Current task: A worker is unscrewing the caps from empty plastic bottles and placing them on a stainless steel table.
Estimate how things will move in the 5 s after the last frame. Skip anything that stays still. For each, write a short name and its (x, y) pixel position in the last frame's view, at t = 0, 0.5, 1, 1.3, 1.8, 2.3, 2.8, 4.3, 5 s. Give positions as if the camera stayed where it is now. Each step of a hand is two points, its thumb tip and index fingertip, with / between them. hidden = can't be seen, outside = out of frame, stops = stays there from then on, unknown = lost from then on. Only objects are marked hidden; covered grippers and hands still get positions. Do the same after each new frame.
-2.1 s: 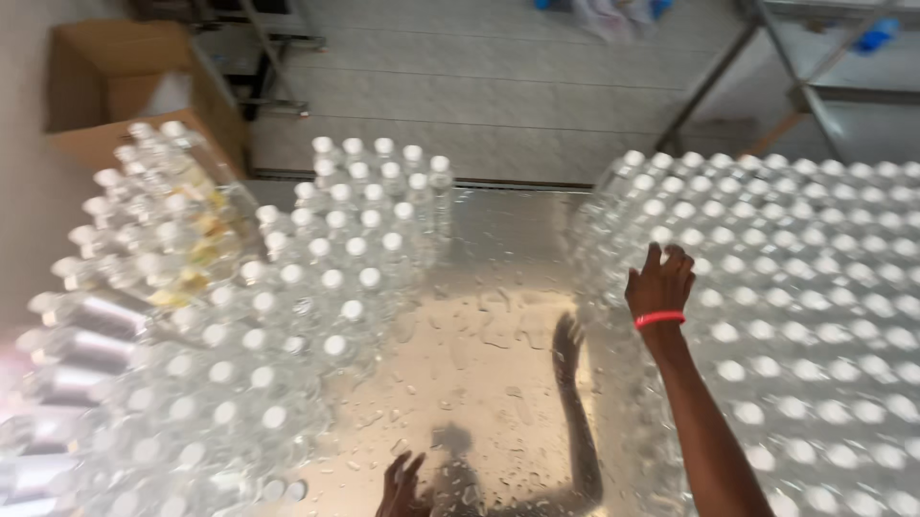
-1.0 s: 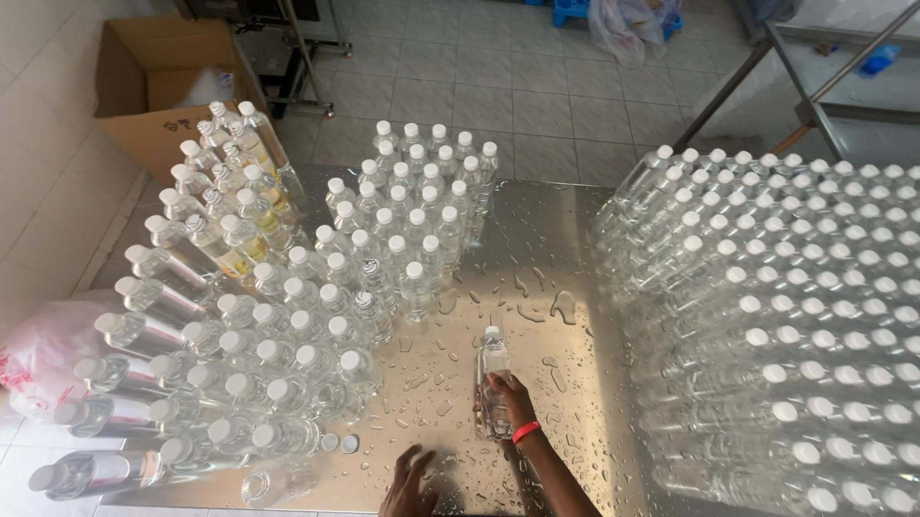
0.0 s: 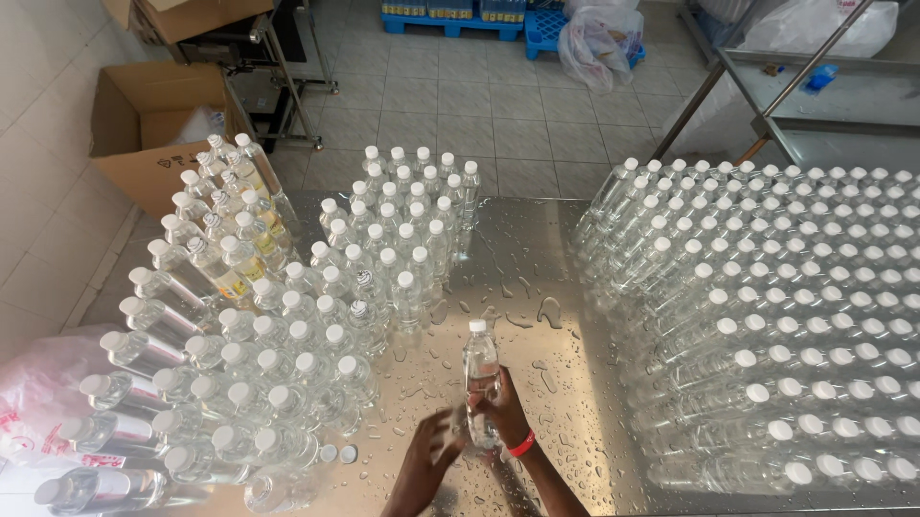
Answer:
clear bottle with white cap: (482, 385) (445, 404) (471, 431) (479, 462) (491, 468) (520, 415) (635, 316) (650, 289) (650, 289)
clear bottle with white cap: (408, 307) (408, 307) (408, 307) (408, 307) (408, 307) (408, 307) (408, 307) (420, 309) (479, 391)
left hand: (463, 447)/(453, 419) (479, 424)/(452, 380) (484, 457)/(477, 420) (496, 505)/(500, 468) (500, 511)/(507, 478) (514, 438)/(553, 408) (545, 390)/(528, 342) (437, 506)/(414, 478) (454, 479)/(445, 444)
right hand: (467, 406)/(480, 371) (492, 403)/(482, 373) (492, 405)/(532, 420) (501, 458)/(508, 431) (524, 449)/(528, 445) (577, 416)/(569, 428) (645, 304)/(660, 299) (402, 309)/(428, 285) (463, 390)/(461, 388)

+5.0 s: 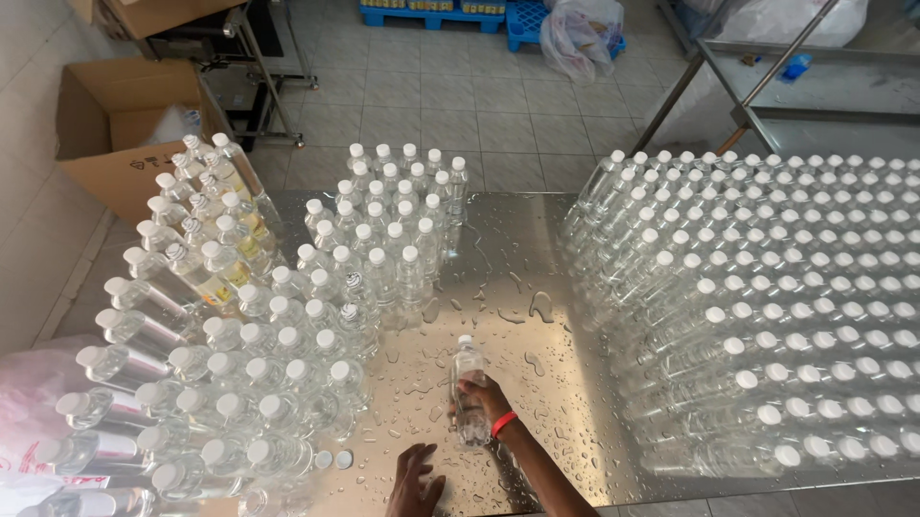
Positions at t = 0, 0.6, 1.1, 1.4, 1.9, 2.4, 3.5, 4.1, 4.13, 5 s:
clear bottle with white cap: (470, 391) (442, 408) (471, 436) (477, 480) (498, 479) (519, 429) (620, 303) (652, 311) stops
clear bottle with white cap: (413, 283) (413, 283) (413, 283) (413, 283) (413, 283) (413, 283) (413, 283) (435, 318) (440, 327) (454, 393)
left hand: (448, 481)/(438, 445) (473, 415)/(465, 393) (491, 469)/(480, 433) outside/(516, 468) outside/(522, 506) (522, 448)/(546, 416) (460, 460)/(441, 430) (396, 490)/(389, 468) (396, 490)/(387, 469) (433, 452)/(429, 430)
right hand: (455, 390)/(452, 388) (460, 458)/(464, 384) (490, 410)/(508, 412) (502, 481)/(509, 447) (537, 467)/(546, 446) (582, 425)/(585, 450) (609, 302)/(619, 281) (421, 327)/(435, 314) (431, 333)/(437, 323) (444, 392)/(455, 393)

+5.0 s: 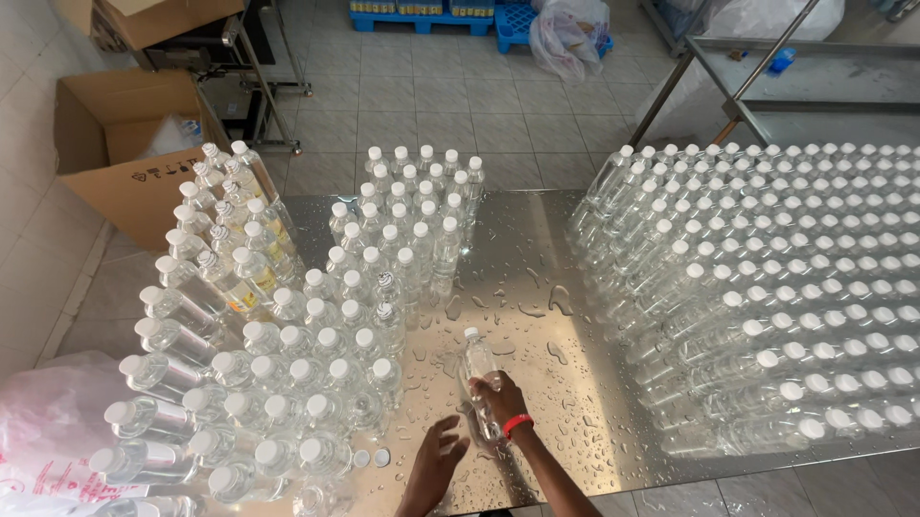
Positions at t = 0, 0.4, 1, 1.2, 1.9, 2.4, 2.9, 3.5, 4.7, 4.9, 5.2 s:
clear bottle with white cap: (483, 388) (469, 384) (524, 407) (534, 415) (576, 390) (604, 394) (582, 407) (651, 347) (674, 323) stops
clear bottle with white cap: (448, 254) (448, 254) (448, 254) (448, 254) (448, 254) (448, 254) (448, 254) (448, 254) (491, 312) (510, 367) (513, 399)
left hand: (467, 445)/(460, 426) (500, 398)/(480, 376) (534, 439)/(522, 398) (549, 456)/(541, 424) (579, 428)/(570, 397) (611, 438)/(604, 402) (577, 430)/(598, 398) (637, 379)/(620, 326) (438, 473)/(432, 452) unknown
right hand: (472, 387)/(481, 388) (493, 422)/(486, 404) (549, 379)/(571, 397) (562, 398)/(564, 383) (612, 395)/(608, 372) (630, 407)/(627, 387) (625, 422)/(623, 448) (665, 347)/(670, 336) (489, 316)/(488, 313) (506, 367)/(495, 366) (503, 397)/(500, 396)

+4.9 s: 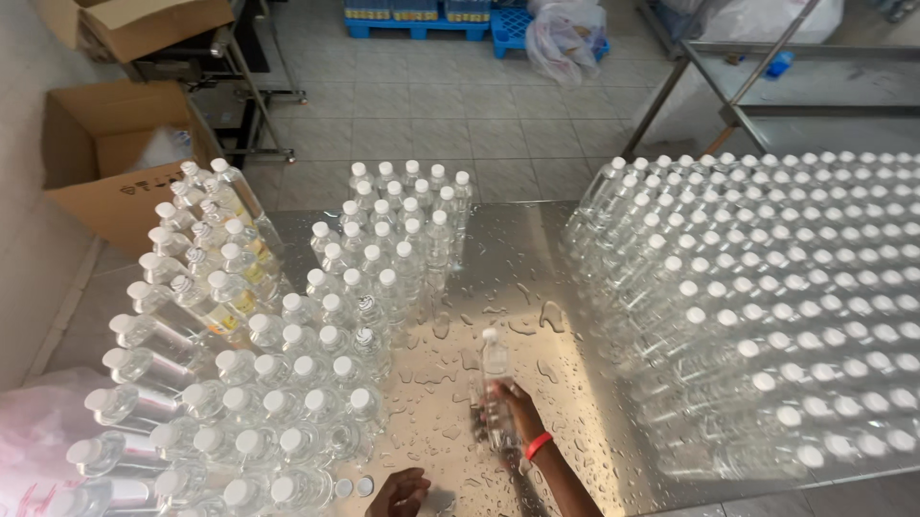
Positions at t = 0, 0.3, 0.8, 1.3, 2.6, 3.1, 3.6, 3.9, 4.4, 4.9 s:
clear bottle with white cap: (497, 391) (500, 424) (488, 431) (441, 457) outside outside (556, 478) (597, 460) (664, 386) (695, 371)
right hand: (492, 391)/(483, 388) (490, 422)/(488, 419) (477, 448)/(484, 423) (497, 446)/(484, 405) (509, 499)/(526, 481) outside/(564, 496) (593, 461)/(593, 457) (621, 456)/(631, 477) (673, 400)/(683, 401) (695, 376)/(699, 351)

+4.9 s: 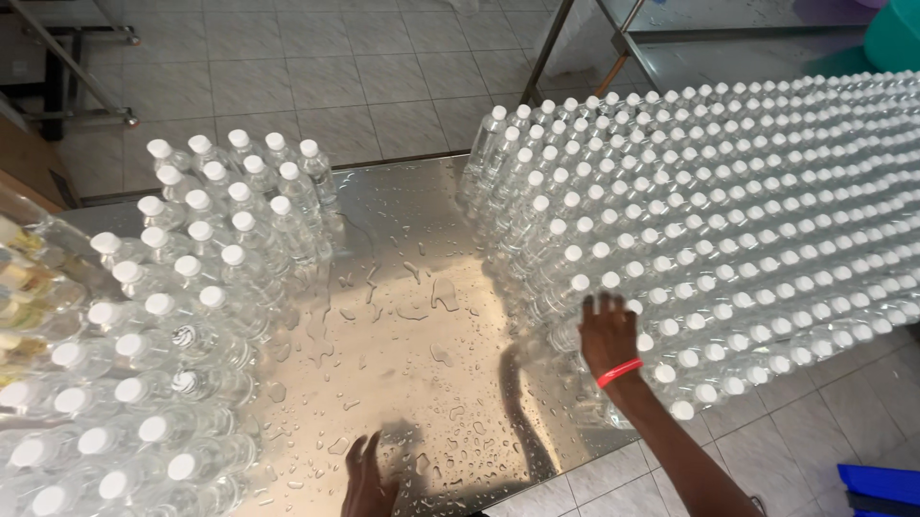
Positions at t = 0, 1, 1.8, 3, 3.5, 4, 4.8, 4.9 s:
clear bottle with white cap: (236, 320) (236, 320) (236, 320) (380, 393) (362, 443) (342, 453) (403, 454) (417, 449)
left hand: (397, 485)/(382, 433) (370, 490)/(354, 464) (373, 496)/(363, 459) outside/(303, 510) (346, 512)/(335, 477) (370, 476)/(333, 433) (429, 470)/(414, 433) (440, 470)/(428, 429)
right hand: (586, 335)/(588, 311) (564, 263)/(563, 251) (543, 304)/(568, 253) (364, 401)/(364, 387) (347, 456)/(349, 435) (328, 496)/(348, 428) (436, 450)/(431, 431) (442, 442)/(450, 421)

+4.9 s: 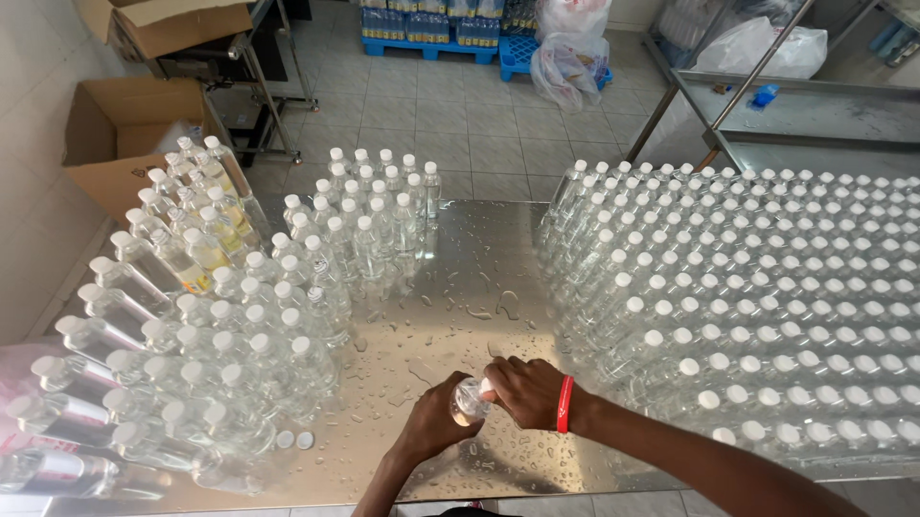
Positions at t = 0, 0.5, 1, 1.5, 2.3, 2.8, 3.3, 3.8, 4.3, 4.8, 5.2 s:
clear bottle with white cap: (464, 404) (488, 402) (496, 413) (476, 459) (541, 429) (629, 409) (620, 372) (623, 371) (626, 372) hidden hidden
clear bottle with patterned cap: (325, 319) (325, 319) (325, 319) (325, 319) (325, 319) (325, 319) (325, 319) (325, 319) (325, 319) (325, 319) (366, 329)
left hand: (480, 432)/(476, 395) (513, 430)/(499, 380) (522, 449)/(515, 405) (488, 498)/(498, 457) (568, 461)/(589, 419) (595, 412)/(576, 387) (611, 323)/(601, 320) (622, 351)/(597, 333) (461, 425)/(452, 398) (330, 510)/(325, 479) (319, 509)/(329, 492)
right hand: (487, 403)/(497, 389) (539, 403)/(540, 360) (523, 434)/(524, 386) (493, 468)/(507, 430) (599, 441)/(598, 444) (640, 395)/(649, 380) (624, 350)/(633, 340) (633, 359)/(651, 337) (611, 376)/(625, 353) (316, 338)/(340, 299) (354, 340)/(377, 307)

